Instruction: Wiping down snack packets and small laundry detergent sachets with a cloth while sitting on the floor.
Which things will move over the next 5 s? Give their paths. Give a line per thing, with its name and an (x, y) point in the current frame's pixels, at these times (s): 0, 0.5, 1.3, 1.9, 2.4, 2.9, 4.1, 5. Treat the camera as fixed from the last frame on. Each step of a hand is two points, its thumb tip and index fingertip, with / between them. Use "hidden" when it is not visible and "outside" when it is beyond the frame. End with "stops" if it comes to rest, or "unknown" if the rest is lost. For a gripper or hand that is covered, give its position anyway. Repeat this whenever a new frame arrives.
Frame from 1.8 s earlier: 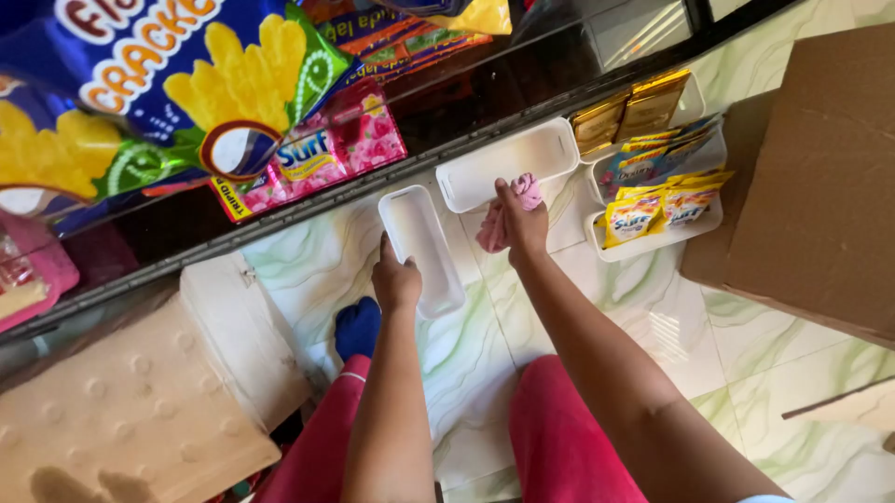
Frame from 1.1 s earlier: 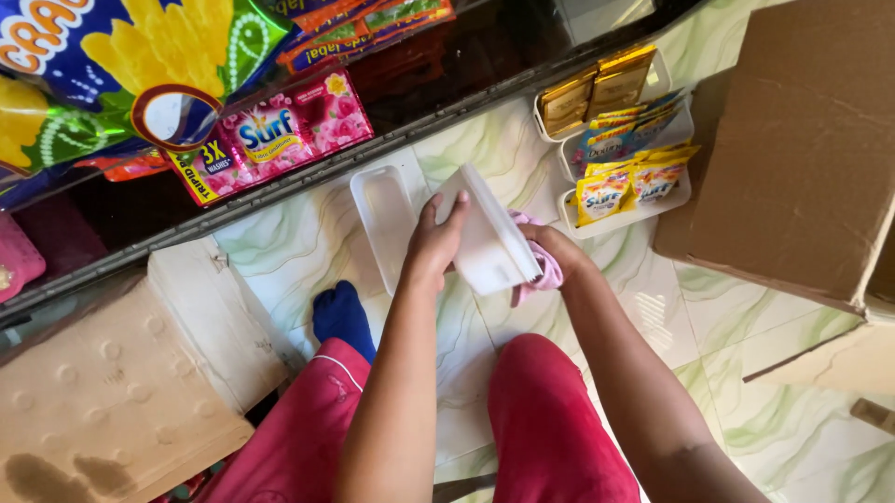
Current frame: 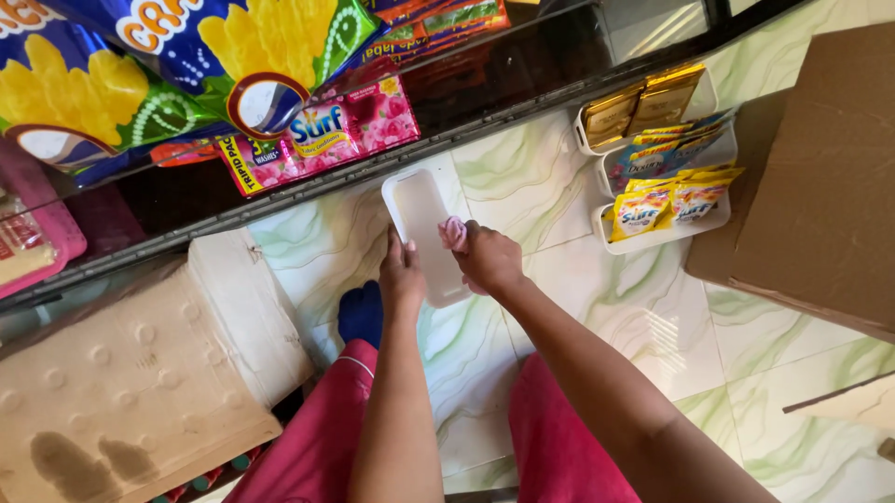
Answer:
pink cloth: (454, 238) (508, 302) hidden hidden hidden hidden (491, 275) (463, 326)
empty white plastic tray: (425, 235) (459, 241) hidden hidden hidden hidden hidden hidden
empty white plastic tray: (421, 240) (457, 249) hidden hidden hidden hidden hidden hidden
white plastic sachet tray: (664, 225) (664, 225) (664, 225) (664, 225) (664, 225) (664, 225) (483, 261) (429, 302)
left hand: (411, 239)/(400, 222) (446, 274)/(430, 243) unknown
right hand: (453, 241)/(464, 240) (493, 302)/(492, 278) unknown

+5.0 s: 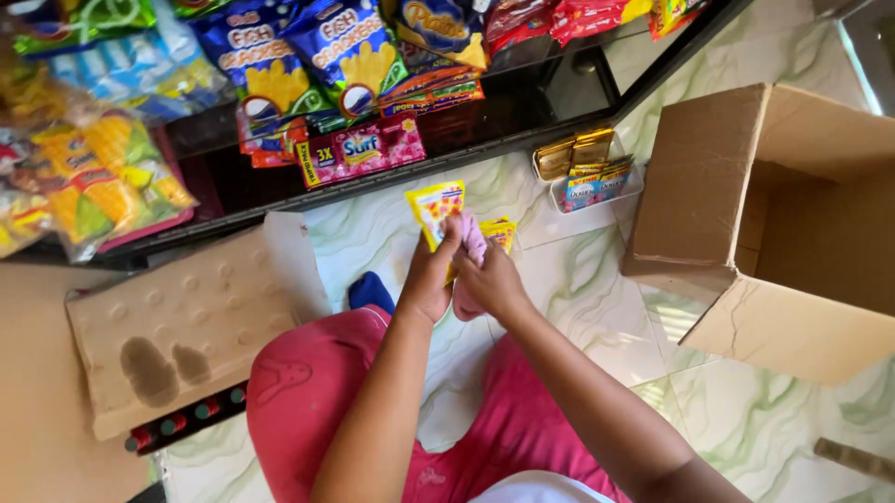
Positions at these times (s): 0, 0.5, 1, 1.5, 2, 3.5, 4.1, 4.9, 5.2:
pink cloth: (470, 254) (472, 226) (493, 235) (507, 235) (502, 137) (517, 230) (480, 221) (517, 244) (525, 168)
yellow Surf detergent sachet: (438, 214) (483, 303) (487, 290) (467, 193) (469, 129) (459, 121) stops
yellow Surf detergent sachet: hidden hidden hidden hidden hidden (486, 223) (484, 218) (480, 211) (484, 167)
left hand: (435, 220)/(452, 207) (457, 250)/(488, 236) (464, 250)/(492, 242) (457, 192)/(462, 185) (450, 149)/(433, 141) (480, 229)/(482, 219) (468, 234)/(475, 219) (470, 209)/(467, 199) (460, 184)/(456, 179)
right hand: (470, 239)/(472, 237) (451, 225)/(461, 201) (485, 225)/(493, 221) (501, 213)/(503, 209) (489, 132)/(499, 117) (510, 233)/(520, 218) (476, 238)/(488, 228) (511, 224)/(511, 222) (511, 168)/(515, 164)

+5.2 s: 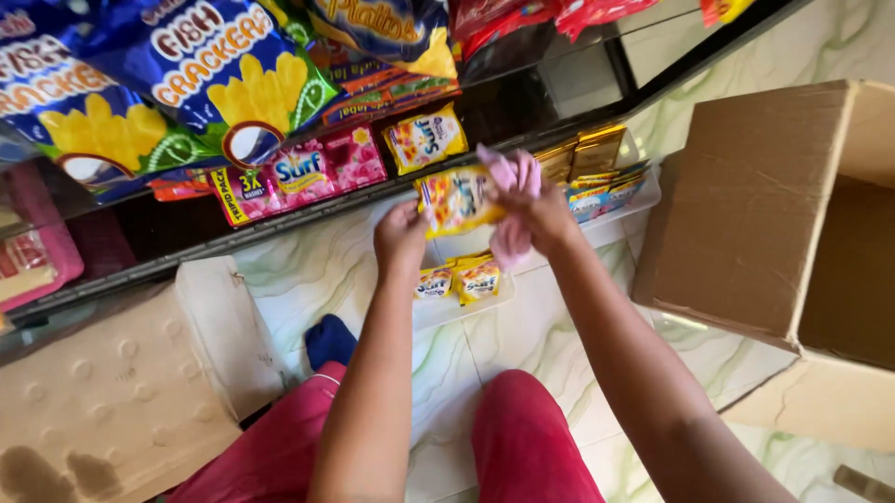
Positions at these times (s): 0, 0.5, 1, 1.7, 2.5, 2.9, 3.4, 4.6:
pink cloth: (513, 196) (475, 127) (530, 137) (443, 275) (476, 315) (488, 297) (492, 282) (483, 193)
yellow Surf detergent sachet: (459, 198) (433, 135) (425, 135) (425, 135) (425, 135) (425, 135) (425, 135) hidden
yellow Surf detergent sachet: (432, 284) (432, 284) (432, 284) (416, 293) (435, 282) (435, 293) (445, 291) (440, 136)
left hand: (430, 213)/(424, 204) (408, 148)/(401, 146) (431, 247)/(403, 226) (420, 289)/(430, 279) (386, 285)/(405, 263) (418, 281)/(428, 261) (432, 283)/(432, 272) (415, 136)/(406, 136)
right hand: (495, 198)/(500, 188) (457, 124)/(469, 109) (534, 122)/(536, 111) (428, 303)/(443, 269) (489, 286)/(479, 274) (475, 292)/(478, 282) (476, 288)/(486, 255) (468, 133)/(479, 118)

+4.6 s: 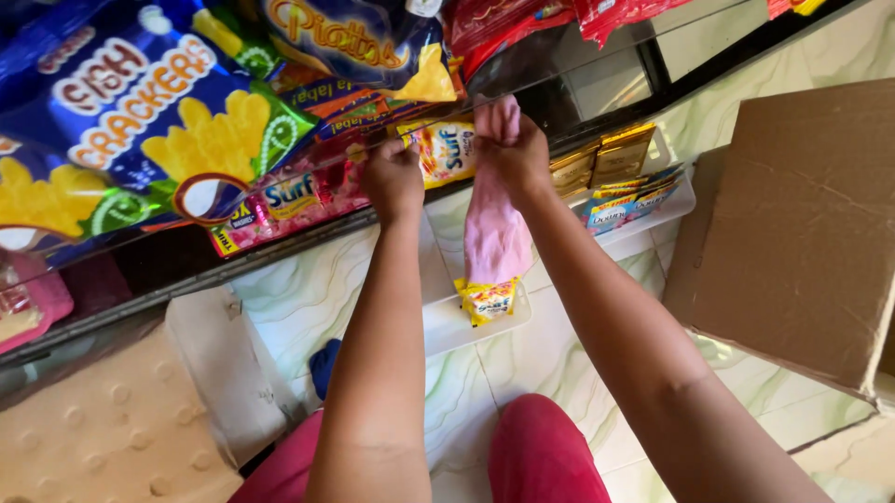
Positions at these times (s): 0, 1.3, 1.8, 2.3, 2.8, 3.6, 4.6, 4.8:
pink cloth: (494, 210) (508, 152) (495, 274) (498, 269) (495, 269) (447, 329) (520, 438) (509, 439)
yellow Surf detergent sachet: (441, 151) (409, 147) stops
yellow Surf detergent sachet: (488, 300) (488, 300) (461, 282) (465, 275) (462, 276) (478, 408) (415, 455) (442, 448)
left hand: (415, 143)/(405, 143) (448, 215)/(432, 208) (466, 292)/(454, 282) (471, 286)/(462, 288) (473, 289)/(460, 286) (470, 381)/(479, 343) (437, 432)/(424, 377) (446, 435)/(428, 381)
right hand: (476, 140)/(489, 122) (506, 156)/(509, 143) (476, 291)/(486, 284) (485, 287)/(502, 272) (488, 289)/(501, 275) (444, 331)/(451, 302) (540, 396)/(501, 381) (492, 435)/(494, 376)

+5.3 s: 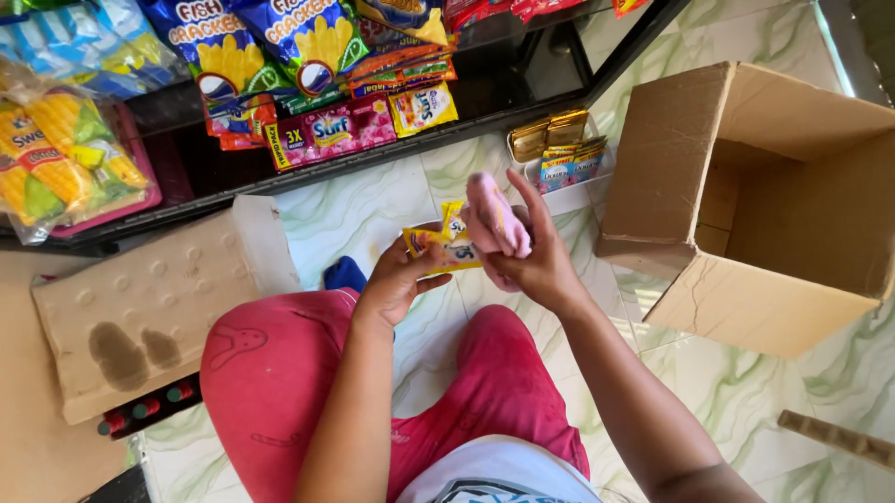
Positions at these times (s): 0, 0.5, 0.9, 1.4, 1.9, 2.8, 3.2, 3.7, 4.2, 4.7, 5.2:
pink cloth: (494, 226) (524, 235) (496, 198) (460, 114) (491, 103) (502, 215) (483, 230) (487, 233) (458, 234) (520, 274) (461, 257)
yellow Surf detergent sachet: (445, 249) (458, 245) (448, 188) (422, 117) (424, 110) stops
yellow Surf detergent sachet: hidden hidden hidden (456, 203) (456, 203) (446, 222) (455, 232) (423, 223) (455, 287) (482, 302) (484, 334)
left hand: (435, 246)/(436, 229) (452, 241)/(451, 232) (432, 192)/(431, 192) (408, 126)/(400, 125) (414, 139)/(400, 129) (447, 225)/(455, 219) (440, 242)/(459, 216) (449, 234)/(448, 215) (481, 312)/(481, 268) (497, 335)/(480, 262) (493, 350)/(498, 304)
right hand: (488, 253)/(508, 180) (512, 229)/(501, 218) (482, 187)/(489, 185) (446, 110)/(454, 110) (482, 99)/(489, 95) (495, 220)/(499, 214) (491, 209)/(477, 216) (492, 217)/(493, 216) (481, 238)/(482, 209) (494, 266)/(484, 250) (476, 255)/(475, 243)

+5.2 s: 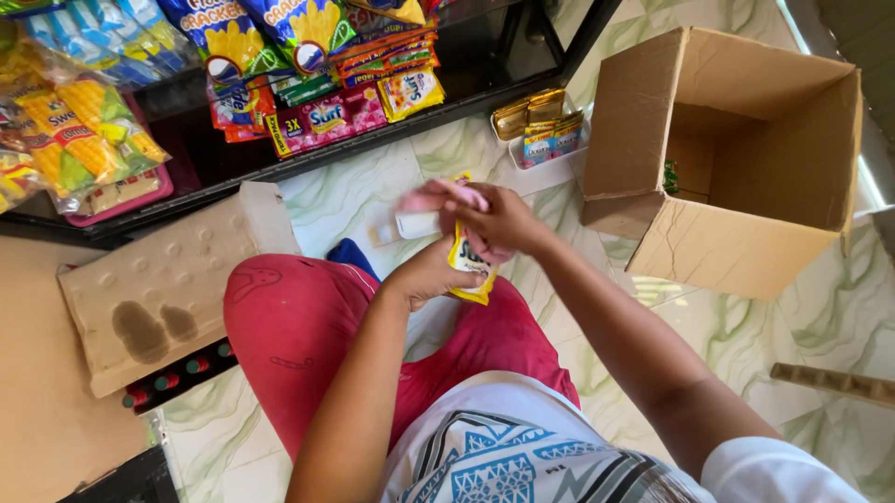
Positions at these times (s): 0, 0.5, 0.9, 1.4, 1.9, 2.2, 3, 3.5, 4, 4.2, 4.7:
pink cloth: (450, 204) (491, 241) (501, 184) (473, 113) (451, 93) (471, 80) (453, 144) (495, 159) (538, 145) (485, 154) (510, 187)
yellow Surf detergent sachet: (471, 261) (429, 196) (454, 177) (428, 114) (414, 95) (417, 83) stops
yellow Surf detergent sachet: hidden (458, 185) (458, 185) (458, 185) (458, 185) (458, 185) (442, 181) (435, 153) (446, 199) (443, 184) (488, 239)
left hand: (482, 281)/(486, 245) (450, 204)/(449, 193) (432, 177)/(431, 168) (409, 114)/(408, 116) (399, 94)/(393, 89) (441, 123)/(421, 111) (447, 178)/(445, 175) (390, 162)/(424, 142) (460, 196)/(447, 178) (470, 213)/(441, 170) (480, 257)/(485, 211)
right hand: (463, 199)/(463, 192) (486, 219)/(486, 218) (476, 176)/(483, 179) (454, 103)/(463, 108) (438, 83)/(451, 87) (467, 74)/(471, 73) (455, 155)/(463, 141) (471, 147)/(472, 146) (516, 140)/(514, 150) (490, 156)/(486, 174) (490, 205)/(480, 175)

